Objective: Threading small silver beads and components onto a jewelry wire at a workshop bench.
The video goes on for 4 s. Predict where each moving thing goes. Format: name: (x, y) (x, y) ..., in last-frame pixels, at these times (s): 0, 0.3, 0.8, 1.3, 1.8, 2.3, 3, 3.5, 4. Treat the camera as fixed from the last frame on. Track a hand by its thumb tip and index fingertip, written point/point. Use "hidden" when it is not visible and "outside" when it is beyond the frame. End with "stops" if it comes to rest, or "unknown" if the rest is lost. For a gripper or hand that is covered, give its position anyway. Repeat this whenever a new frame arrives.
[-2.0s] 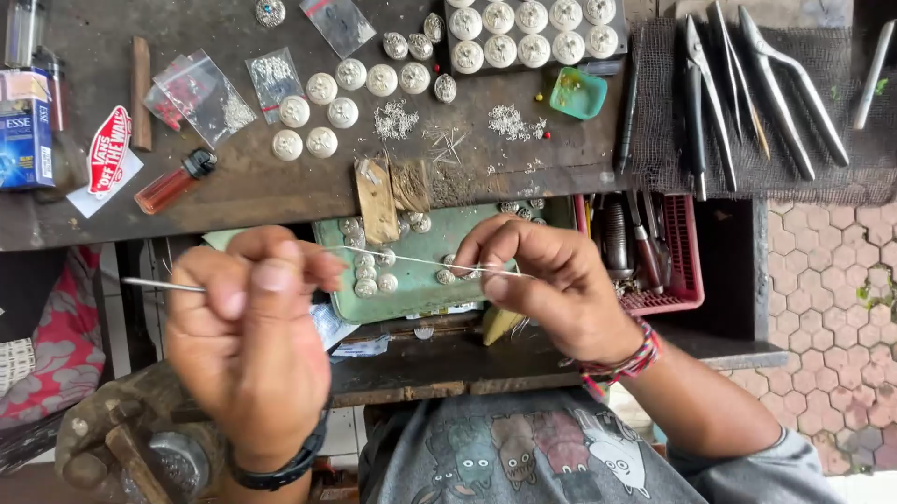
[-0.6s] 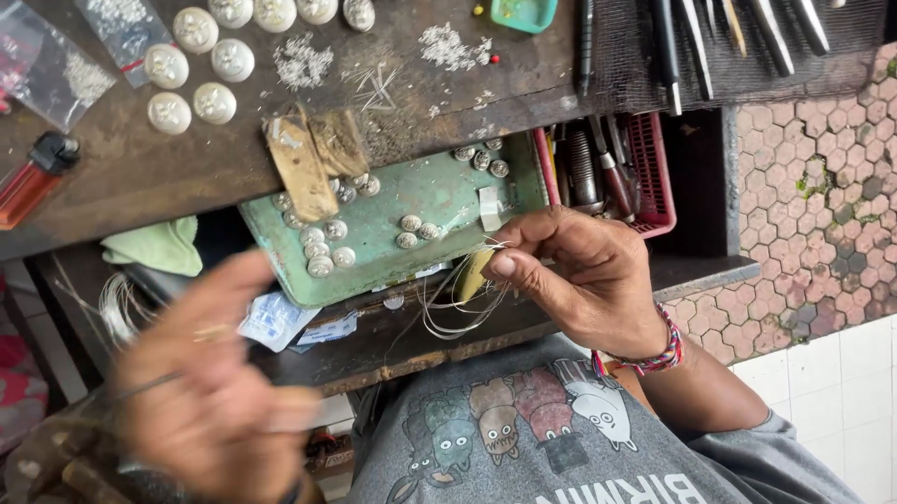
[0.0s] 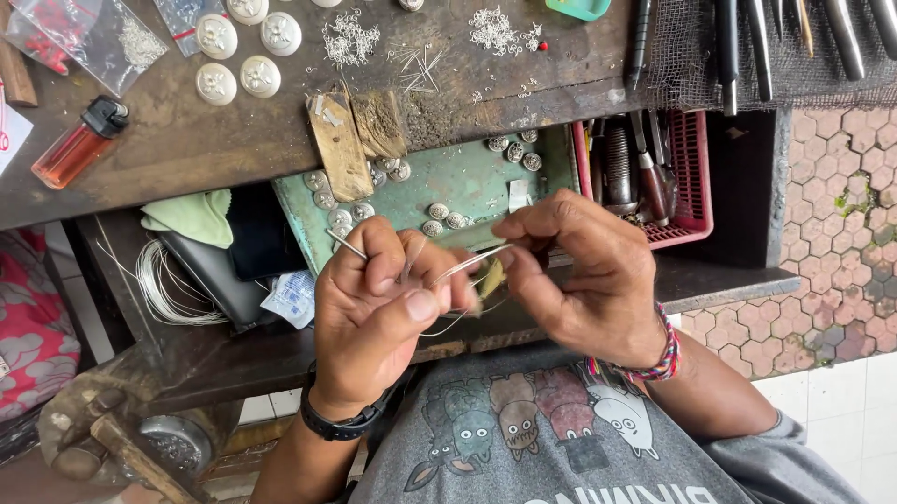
thin silver wire: (465, 263) (454, 237) (416, 272) (421, 309) (421, 322) (388, 303) (364, 261) (393, 260) (409, 231)
thin metal rod (mandrel): (350, 246) (326, 226) (184, 234) (186, 327) (191, 312) (210, 275) (267, 245) (240, 238) (160, 215)
left hand: (428, 294)/(386, 291) (397, 273)/(352, 277) (243, 277)/(235, 270) (298, 289)/(230, 317) (298, 284)/(236, 314) (348, 279)/(276, 293) (389, 273)/(317, 285) (345, 253)/(298, 267) (263, 241)/(220, 245)
right hand: (508, 244)/(512, 244) (509, 227)/(498, 218) (552, 247)/(544, 253) (678, 351)/(665, 365) (606, 246)/(592, 244) (414, 316)/(413, 283) (412, 289)/(422, 287) (432, 275)/(432, 275) (482, 269)/(479, 268)

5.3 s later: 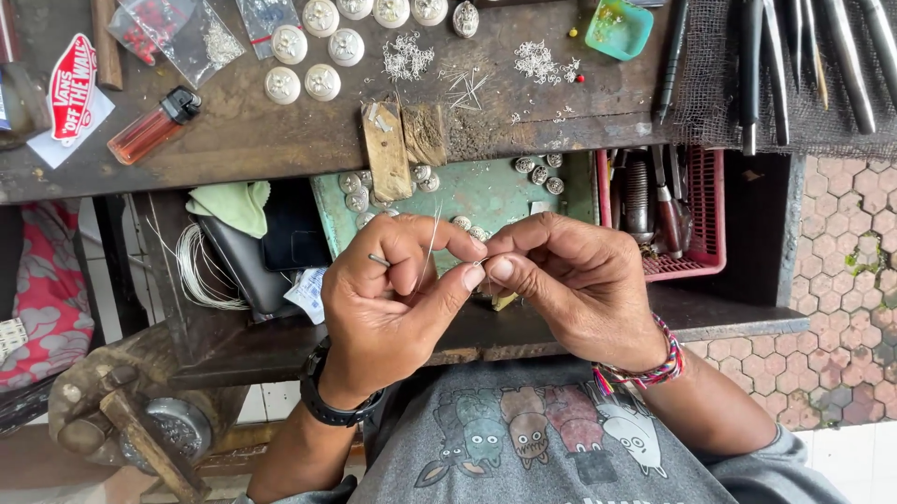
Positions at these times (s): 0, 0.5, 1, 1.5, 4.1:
thin silver wire: (432, 241) (433, 240) (431, 235) (490, 245) outside
thin metal rod (mandrel): (380, 260) (386, 278) (296, 246) (207, 215) (440, 271)
left hand: (476, 267)/(405, 292) (466, 272)/(407, 301) (446, 264)/(421, 292) (308, 254)/(259, 248) (553, 373)/(488, 316)
right hand: (495, 268)/(493, 262) (486, 274)/(488, 275) (502, 278)/(499, 286) (617, 261)/(596, 239) outside

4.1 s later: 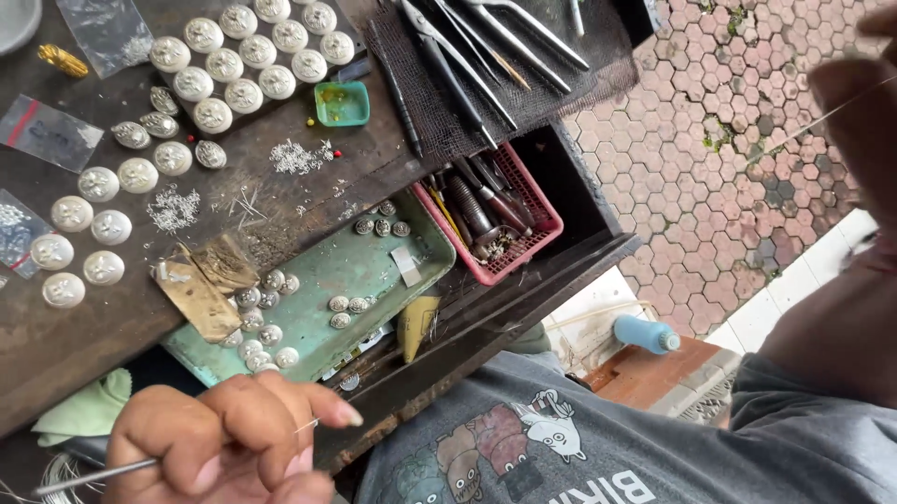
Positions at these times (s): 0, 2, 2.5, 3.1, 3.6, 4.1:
thin silver wire: (799, 134) outside (261, 481) outside (445, 401) (456, 357)
thin metal rod (mandrel): (109, 472) outside outside outside (309, 364) (254, 426)
left hand: (313, 472)/(198, 474) outside outside (250, 503)/outside (373, 381)/(344, 393) (321, 386)/(295, 425)

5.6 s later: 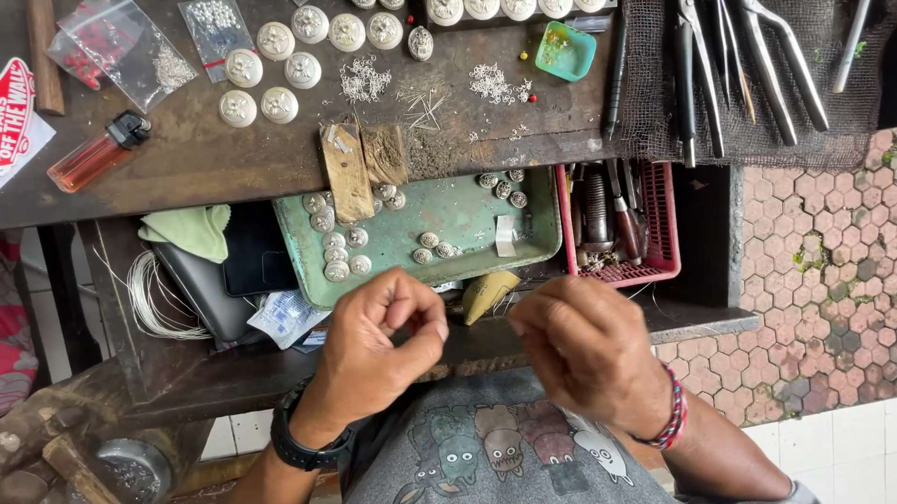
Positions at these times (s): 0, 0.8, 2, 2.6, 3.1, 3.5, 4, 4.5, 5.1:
thin silver wire: (484, 322) (506, 293) (498, 288) (494, 288) (493, 295) (495, 303) (482, 303) (477, 304) (471, 298)
thin metal rod (mandrel): hidden (511, 296) (511, 280) (507, 280) (505, 288) (506, 293) (495, 297) (488, 300) (483, 289)
left hand: (435, 332)/(395, 337) (488, 304)/(476, 295) (487, 305)/(486, 293) (483, 302)/(484, 289) (484, 312)/(478, 295) (485, 313)/(481, 304) (483, 312)/(469, 301) (466, 311)/(467, 302) (468, 306)/(460, 294)
right hand: (520, 317)/(520, 313) (539, 295)/(533, 295) (509, 302)/(508, 286) (505, 305)/(504, 289) (503, 308)/(500, 298) (501, 306)/(506, 308) (502, 308)/(494, 303) (490, 312)/(484, 295) (488, 302)/(480, 286)

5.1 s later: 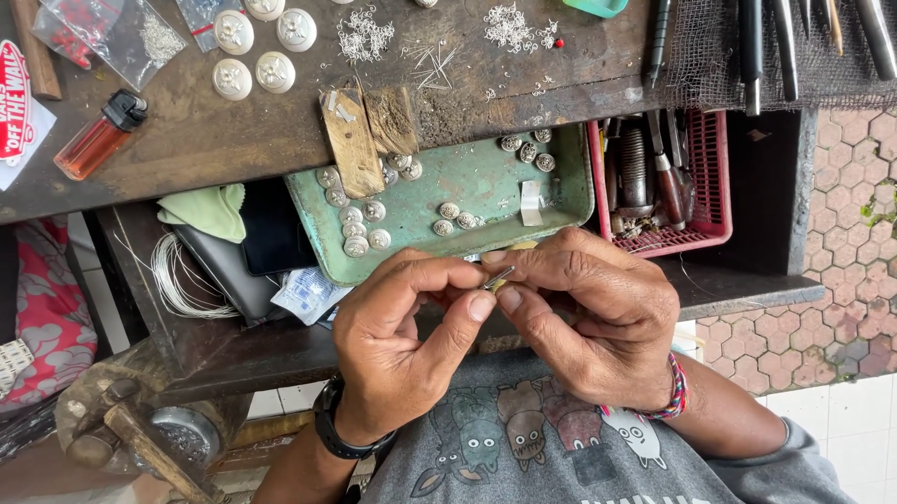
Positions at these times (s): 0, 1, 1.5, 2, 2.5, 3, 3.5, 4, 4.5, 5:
thin silver wire: (486, 286) (487, 283) (487, 280) (488, 314) (489, 353) (490, 398) (485, 230) (482, 190) (472, 174) (467, 178)
thin metal rod (mandrel): (499, 276) (498, 274) (499, 275) (477, 224) (450, 163) (418, 89) (434, 112) (452, 117) (452, 127) (450, 137)
left hand: (483, 295)/(474, 281) (480, 291)/(474, 279) (471, 283)/(480, 285) (497, 314)/(508, 303) (509, 397)/(555, 305) (398, 152)/(401, 130) (428, 122)/(428, 118) (451, 134)/(442, 120) (442, 139)/(433, 133) (442, 138)/(433, 138)
right hand: (505, 291)/(496, 273) (503, 287)/(494, 270) (497, 289)/(488, 263) (537, 322)/(506, 317) (500, 309)/(493, 288) (436, 136)/(424, 95) (453, 125)/(441, 113) (466, 118)/(449, 119) (460, 130)/(459, 129) (455, 136)/(463, 132)

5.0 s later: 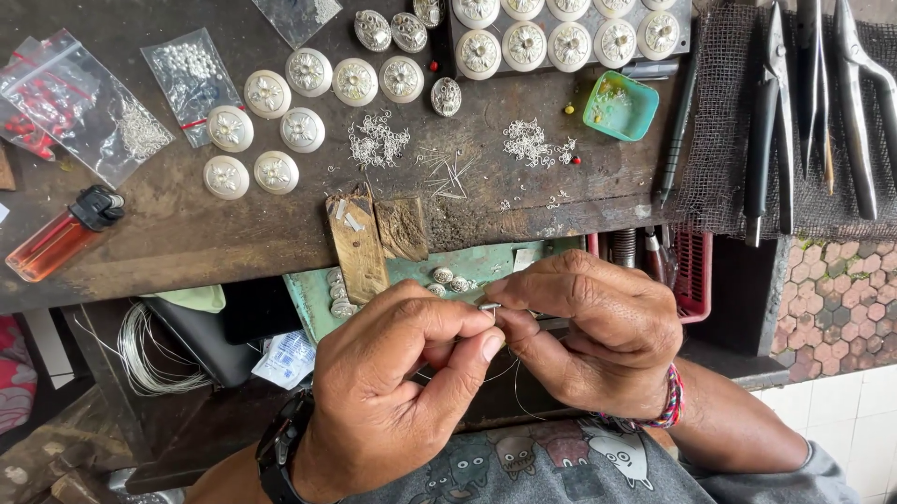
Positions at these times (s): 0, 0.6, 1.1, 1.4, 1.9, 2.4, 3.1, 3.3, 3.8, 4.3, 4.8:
left hand: (491, 327)/(482, 329) (484, 313)/(476, 311) (491, 331)/(487, 338) (490, 338)/(486, 344) (492, 335)/(484, 337) (478, 317)/(474, 319) (493, 342)/(488, 346) (489, 338)/(485, 344) (492, 330)/(484, 332) (493, 324)/(487, 319) (497, 341)/(490, 350)
right hand: (497, 308)/(504, 301) (504, 314)/(473, 285) (503, 305)/(493, 304) (498, 313)/(488, 296) (494, 323)/(507, 315) (502, 329)/(476, 289) (503, 316)/(491, 306) (498, 321)/(496, 309) (495, 321)/(512, 313) (514, 315)/(484, 310) (512, 314)/(494, 297)

